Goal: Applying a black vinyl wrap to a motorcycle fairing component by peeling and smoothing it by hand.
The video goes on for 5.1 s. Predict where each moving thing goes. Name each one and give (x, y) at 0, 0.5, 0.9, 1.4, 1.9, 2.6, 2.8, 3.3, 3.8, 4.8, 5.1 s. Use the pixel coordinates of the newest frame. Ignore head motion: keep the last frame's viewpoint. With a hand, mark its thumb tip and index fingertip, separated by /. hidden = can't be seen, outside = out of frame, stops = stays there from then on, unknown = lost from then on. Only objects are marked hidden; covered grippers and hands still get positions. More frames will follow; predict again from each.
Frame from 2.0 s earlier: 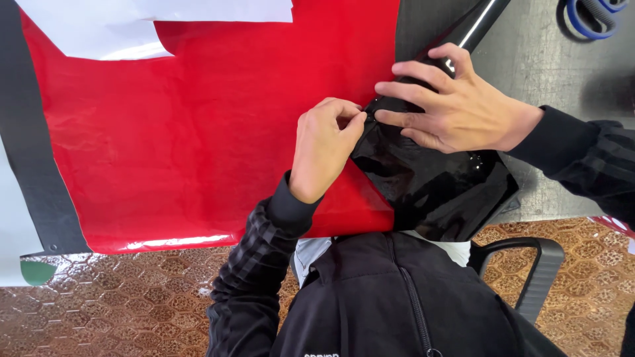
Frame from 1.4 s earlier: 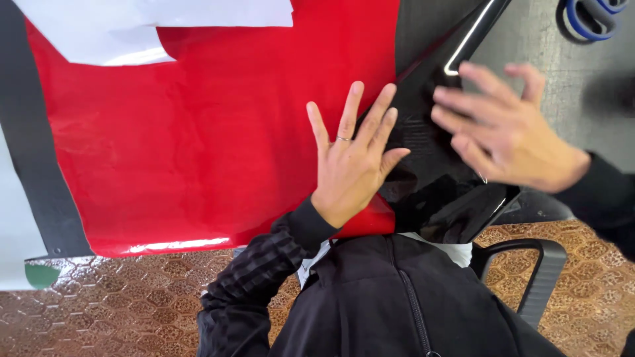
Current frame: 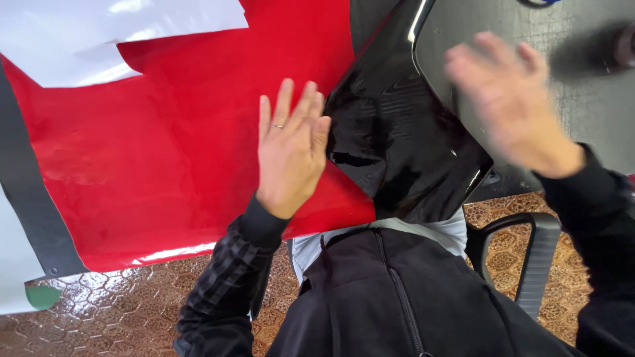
motorcycle fairing with glossy black vinyl wrap: (389, 119) (395, 117) (390, 116) (389, 117) (390, 117) (394, 120) (391, 120) (396, 122) (396, 125) (316, 101) (306, 96)
left hand: (326, 123)/(320, 92) (401, 177)/(403, 111) (430, 169)/(446, 112) (426, 168)/(447, 111) (426, 169)/(446, 110) (428, 246)/(426, 194) (424, 216)/(422, 201) (426, 209)/(415, 217) (412, 206)/(418, 212) (301, 160)/(286, 156) (270, 153)/(258, 143)
right hand: (493, 92)/(454, 67) (495, 145)/(483, 133) (474, 152)/(476, 161) (477, 154)/(483, 171) (486, 154)/(483, 168) (510, 145)/(491, 129) (512, 146)/(496, 128) (522, 133)/(506, 121) (461, 244)/(457, 188) (379, 143)/(419, 154) (361, 122)/(372, 132)

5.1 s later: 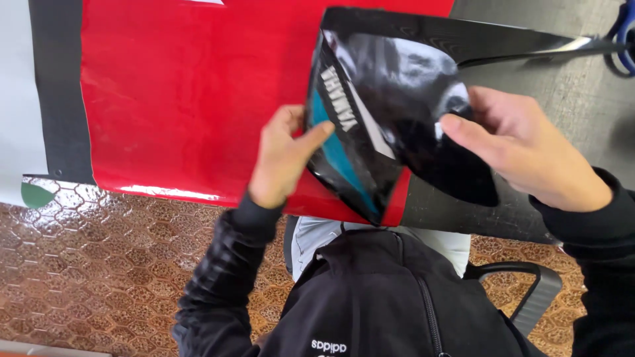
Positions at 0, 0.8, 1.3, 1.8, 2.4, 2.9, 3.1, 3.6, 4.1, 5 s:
motorcycle fairing with glossy black vinyl wrap: (389, 79) (436, 112) (447, 88) (443, 93) (445, 89) (443, 86) (443, 84) (453, 82) (446, 87) (451, 82)
left hand: (327, 125)/(314, 112) (405, 39)/(386, 52) (385, 149)/(385, 91) (377, 115)/(363, 90) (378, 119)/(377, 74) (376, 131)/(372, 81) (377, 136)/(374, 96) (313, 115)/(370, 81) (395, 79)/(392, 76) (399, 67)/(401, 64)
right hand: (440, 122)/(445, 135) (397, 106)/(419, 117) (415, 87)/(411, 84) unknown

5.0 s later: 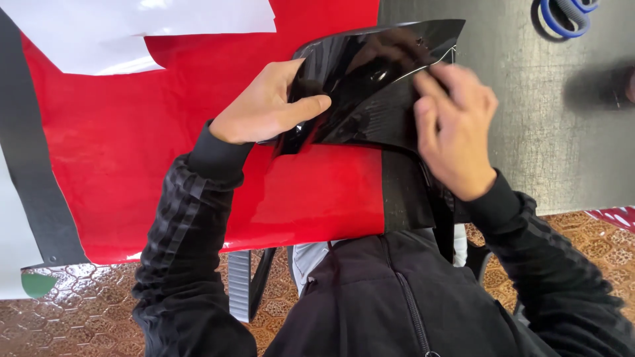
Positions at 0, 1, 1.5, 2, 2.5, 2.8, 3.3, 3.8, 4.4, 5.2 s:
left hand: (331, 98)/(334, 94) (330, 97)/(332, 86) (337, 109)/(328, 102) (326, 122)/(346, 79) (321, 114)/(342, 72) (318, 114)/(336, 79) (321, 107)/(338, 78) (318, 97)/(327, 79) (315, 88)/(333, 68) (320, 84)/(344, 60)
right hand: (423, 101)/(413, 80) (434, 60)/(426, 62) (439, 32)/(442, 20) (481, 76)/(457, 63) (488, 86)/(459, 77) (469, 59)/(458, 59) (407, 91)/(447, 47) (447, 50)/(446, 67) (438, 44)/(443, 55) (384, 139)/(363, 88)

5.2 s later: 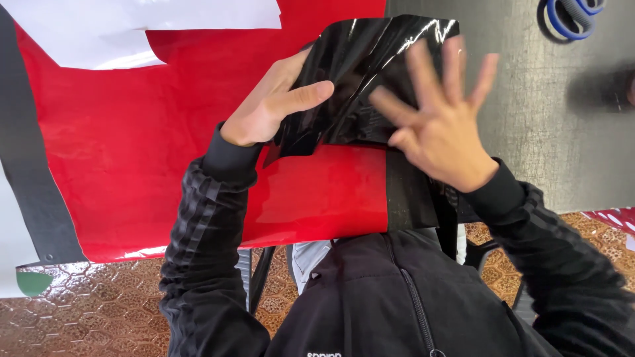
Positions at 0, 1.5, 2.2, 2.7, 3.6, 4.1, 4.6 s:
left hand: (334, 84)/(356, 59) (331, 74)/(356, 43) (321, 74)/(353, 59) (316, 73)/(352, 55) (318, 75)/(354, 48) (320, 74)/(357, 50) (325, 79)/(359, 59)
right hand: (392, 140)/(371, 88) (439, 62)/(421, 52) (435, 59)/(436, 45) (463, 29)/(457, 63) (476, 13)/(454, 21) (463, 29)/(463, 20) (500, 31)/(478, 45)

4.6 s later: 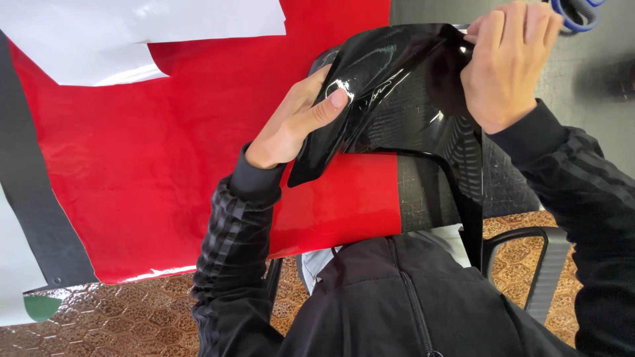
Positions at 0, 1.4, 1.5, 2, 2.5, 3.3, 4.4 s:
left hand: (344, 91)/(371, 66) (346, 89)/(375, 67) (350, 88)/(378, 70) (351, 69)/(306, 91) (342, 65)/(298, 87) (349, 67)/(302, 87) (352, 66)/(308, 90)
right hand: (507, 27)/(486, 43) (465, 31)/(457, 25) (466, 27)/(464, 22) (375, 165)/(364, 152) (438, 67)/(429, 64) (395, 129)/(391, 117) (465, 52)/(451, 65)

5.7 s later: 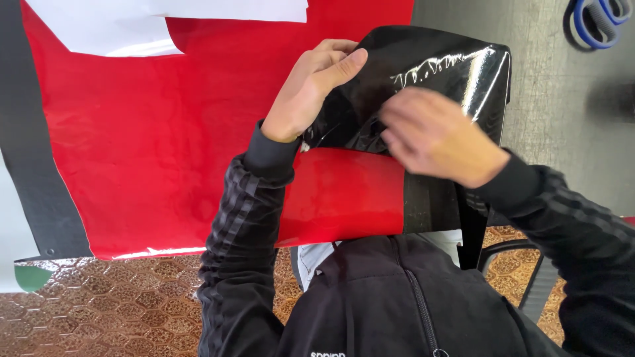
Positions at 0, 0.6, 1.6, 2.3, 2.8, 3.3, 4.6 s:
motorcycle fairing with glossy black vinyl wrap: (427, 101) (428, 101) (430, 103) (432, 103) (429, 101) (428, 104) (474, 132)
left hand: (364, 52)/(337, 90) (373, 74)/(372, 84) (360, 75)/(352, 91) (352, 80)/(354, 87) (353, 77)/(370, 70) (352, 80)/(351, 94) (391, 126)/(357, 153)
right hand: (386, 132)/(382, 117) (485, 65)/(474, 61) (511, 51)/(495, 51) (422, 109)/(404, 98) (490, 53)/(473, 49) (402, 119)/(381, 110) (555, 101)/(546, 56)

